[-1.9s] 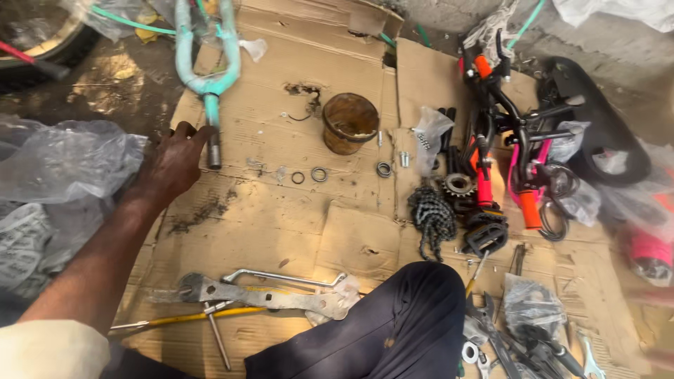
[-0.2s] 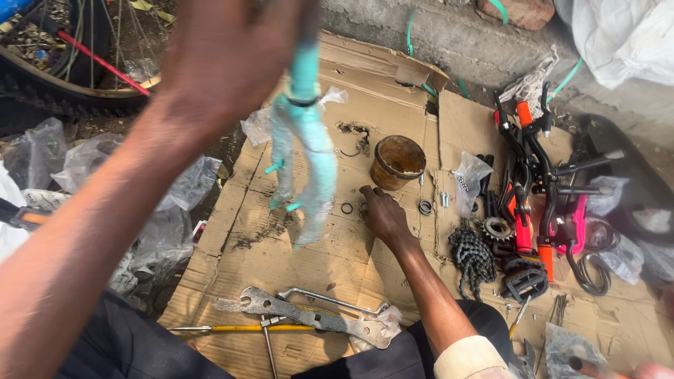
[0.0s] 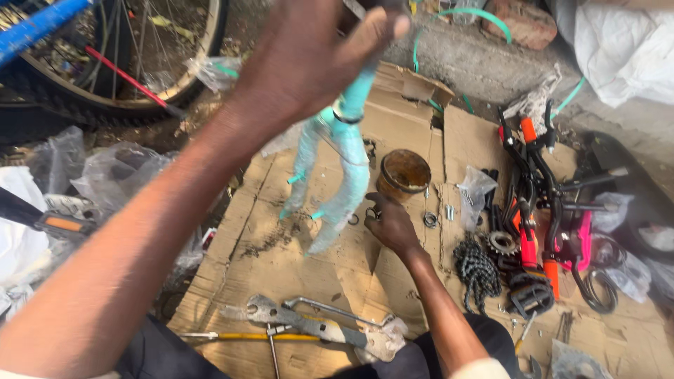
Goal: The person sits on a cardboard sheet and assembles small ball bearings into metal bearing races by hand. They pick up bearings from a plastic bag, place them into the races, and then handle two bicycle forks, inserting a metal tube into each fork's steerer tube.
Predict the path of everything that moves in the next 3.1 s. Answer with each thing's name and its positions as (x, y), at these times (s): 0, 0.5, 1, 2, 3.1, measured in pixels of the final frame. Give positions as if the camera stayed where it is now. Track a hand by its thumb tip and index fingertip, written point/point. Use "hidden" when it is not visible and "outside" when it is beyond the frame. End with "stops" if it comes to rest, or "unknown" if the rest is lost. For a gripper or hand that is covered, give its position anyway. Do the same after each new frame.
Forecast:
teal bicycle fork: (343, 126) (354, 130) (356, 128) (356, 127) (362, 140)
metal bearing ring: (386, 194) outside outside hidden (374, 126)
left hand: (392, 25)/(378, 21) (409, 40)/outside (410, 47)/outside (434, 35)/outside (445, 45)/(423, 19)
right hand: (369, 214)/(369, 195) (535, 16)/outside outside (396, 66)/(417, 18) (449, 89)/(386, 85)

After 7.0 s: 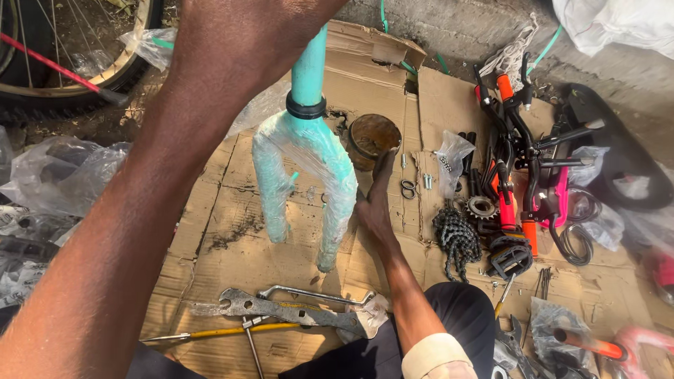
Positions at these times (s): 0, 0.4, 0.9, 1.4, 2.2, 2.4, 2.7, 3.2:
teal bicycle fork: (304, 132) (325, 136) (456, 154) (550, 275) outside stops
metal bearing ring: (305, 105) (328, 110) (468, 130) hidden hidden hidden hidden hidden
bunch of wrenches and yellow-handled tool: (286, 313) (286, 313) (286, 313) (286, 313) (286, 313) (286, 313) (276, 310) (293, 279)
left hand: outside/(309, 3) outside (289, 88)/(278, 76) (206, 247)/(198, 238) (198, 229)/(194, 221) (198, 230)/(194, 222) (212, 240)/(209, 233) (214, 229)/(211, 227)
right hand: (343, 176)/(394, 142) (376, 167)/(406, 145) (664, 44)/(654, 8) outside (553, 325)/(567, 312) (376, 296)/(378, 273) (305, 329)/(308, 292) (320, 297)/(318, 271)

